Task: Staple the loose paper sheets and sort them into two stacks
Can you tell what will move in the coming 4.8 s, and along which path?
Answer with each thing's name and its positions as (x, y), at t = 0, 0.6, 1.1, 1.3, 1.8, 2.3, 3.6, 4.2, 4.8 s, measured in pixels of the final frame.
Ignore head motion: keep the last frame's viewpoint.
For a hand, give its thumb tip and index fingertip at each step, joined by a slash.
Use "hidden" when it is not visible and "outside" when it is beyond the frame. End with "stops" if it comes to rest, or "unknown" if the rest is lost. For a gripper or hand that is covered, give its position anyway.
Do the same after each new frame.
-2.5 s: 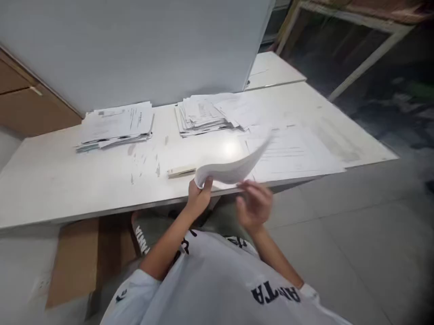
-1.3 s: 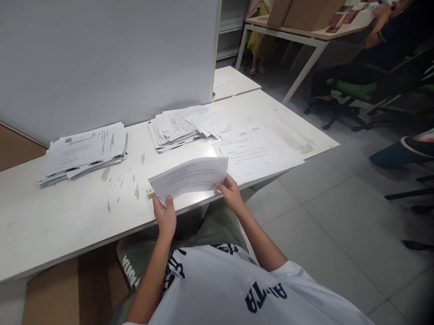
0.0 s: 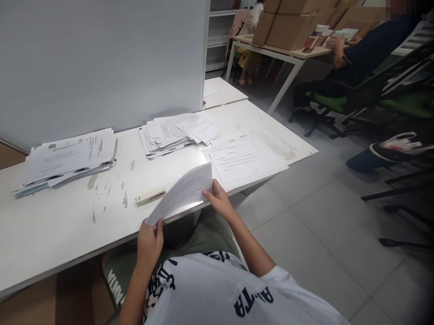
cream stapler: (150, 196) (146, 202) (155, 199) hidden hidden hidden (154, 189) (159, 187) (157, 189)
paper set with small printed text: (183, 192) (195, 194) (193, 199) (189, 198) (188, 191) (171, 175) (61, 159) stops
left hand: (160, 222)/(159, 225) (154, 213)/(145, 201) (166, 200)/(159, 184) (168, 201)/(165, 184) (162, 197)/(161, 182) (152, 201)/(136, 184) (145, 151)/(138, 147) (158, 193)/(157, 178) (154, 195)/(154, 184)
right hand: (203, 191)/(203, 185) (220, 196)/(218, 189) (220, 196)/(217, 189) (215, 196)/(212, 189) (218, 187)/(213, 183) (196, 182)/(191, 178) (162, 184)/(159, 179) (159, 189)/(156, 183) (160, 190)/(157, 184)

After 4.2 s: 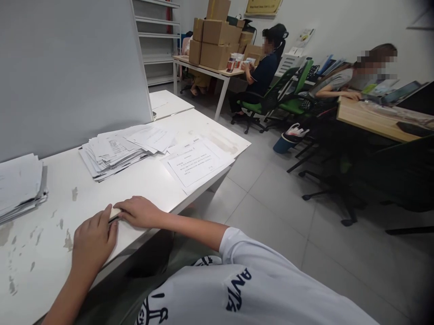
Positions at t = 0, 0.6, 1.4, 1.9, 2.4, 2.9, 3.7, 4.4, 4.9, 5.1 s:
cream stapler: (114, 214) (114, 217) (117, 225) (112, 224) (111, 221) (109, 222) (105, 233) stops
paper set with large writing: (195, 164) (195, 164) (195, 164) (195, 164) (194, 166) (199, 165) (164, 199) (169, 194) (151, 216) (144, 215)
left hand: (115, 221)/(112, 205) (111, 225)/(109, 212) (106, 236)/(114, 221) (105, 233)/(109, 220) (105, 230)/(107, 217) (107, 229)/(104, 212) (150, 235)/(152, 223) (145, 239)/(147, 235) (129, 236)/(126, 227) (123, 235)/(124, 228)
right hand: (116, 216)/(112, 211) (117, 218)/(113, 212) (115, 231)/(113, 226) (124, 217)/(117, 208) (199, 176)/(203, 167) (188, 182)/(201, 170) (158, 225)/(161, 213) (186, 202)/(188, 198) (176, 198)/(176, 193) (172, 196)/(173, 194)

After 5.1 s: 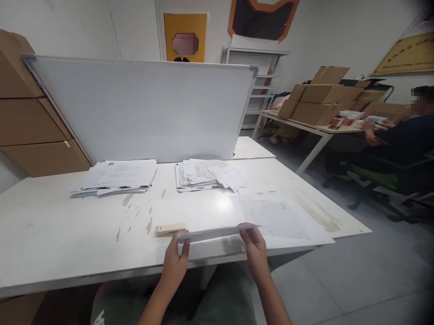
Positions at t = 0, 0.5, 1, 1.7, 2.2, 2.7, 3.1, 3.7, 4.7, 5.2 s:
cream stapler: (170, 229) (179, 228) (177, 223) (183, 222) (184, 222) (180, 224) (175, 226) stops
paper set with large writing: (214, 234) (215, 227) (210, 228) (217, 234) (212, 233) (207, 223) (232, 205) (136, 179) (136, 172) (136, 172)
left hand: (188, 239)/(188, 234) (181, 226)/(183, 214) (180, 222)/(183, 215) (181, 223)/(187, 218) (182, 222)/(188, 218) (186, 220)/(193, 214) (172, 214)/(175, 203) (164, 215)/(172, 222) (163, 209)/(171, 212) (163, 205)/(171, 207)
right hand: (239, 231)/(239, 229) (242, 233)/(241, 229) (234, 232)/(232, 227) (244, 238)/(240, 227) (238, 237)/(234, 229) (229, 226)/(225, 219) (255, 220)/(252, 211) (153, 175)/(156, 171) (211, 237)/(216, 216) (238, 243)/(255, 222)

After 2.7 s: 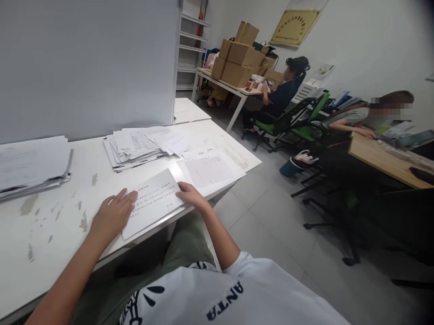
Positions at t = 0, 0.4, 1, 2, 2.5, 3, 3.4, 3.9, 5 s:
cream stapler: (121, 215) (113, 221) stops
paper set with large writing: (153, 201) (174, 176) (37, 175) (17, 171) stops
faintly printed paper sheet: (207, 169) (207, 169) (207, 169) (207, 169) (207, 169) (195, 183) (181, 206) hidden (172, 198)
paper sheet with printed tables: hidden hidden hidden hidden hidden (216, 171) (216, 171) (198, 183) (140, 216)
left hand: (131, 207)/(139, 197) (108, 208)/(109, 194) (99, 212)/(113, 215) (94, 206)/(109, 205) (91, 202)/(106, 200) unknown
right hand: (176, 195)/(172, 190) (196, 183)/(193, 176) (61, 168)/(66, 161) (161, 212)/(163, 191) (186, 206)/(197, 184) (195, 197)/(194, 195) (202, 213)/(198, 211) unknown

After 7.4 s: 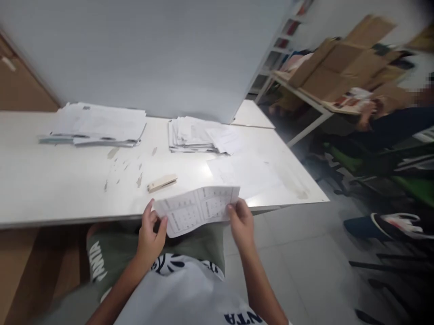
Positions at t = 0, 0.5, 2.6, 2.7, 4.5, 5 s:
paper sheet with printed tables: (197, 209) (202, 184) hidden (148, 101) (113, 119) (113, 119)
paper set with gray printed block: hidden hidden hidden hidden (225, 150) (221, 121)
left hand: (165, 217)/(153, 199) (164, 191)/(169, 178) (150, 151)/(152, 154) (148, 150)/(152, 153) (152, 136)/(154, 138) (208, 135)/(207, 113)
right hand: (228, 205)/(228, 200) (224, 184)/(226, 173) unknown

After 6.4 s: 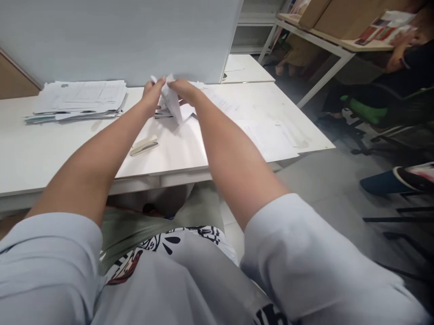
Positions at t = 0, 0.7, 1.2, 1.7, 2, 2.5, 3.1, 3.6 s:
cream stapler: (144, 145) (144, 145) (144, 145) (144, 145) (144, 145) (155, 140) (145, 139) (149, 145)
paper set with gray printed block: (170, 99) (141, 145) (150, 189) (173, 158) (171, 162) (183, 154) stops
left hand: (160, 80)/(162, 90) (119, 151)/(115, 152) (114, 195)/(123, 188) (147, 157)/(136, 143) (143, 165)/(135, 154) (151, 139)/(156, 139) (147, 140)/(147, 137) (150, 142)/(153, 143)

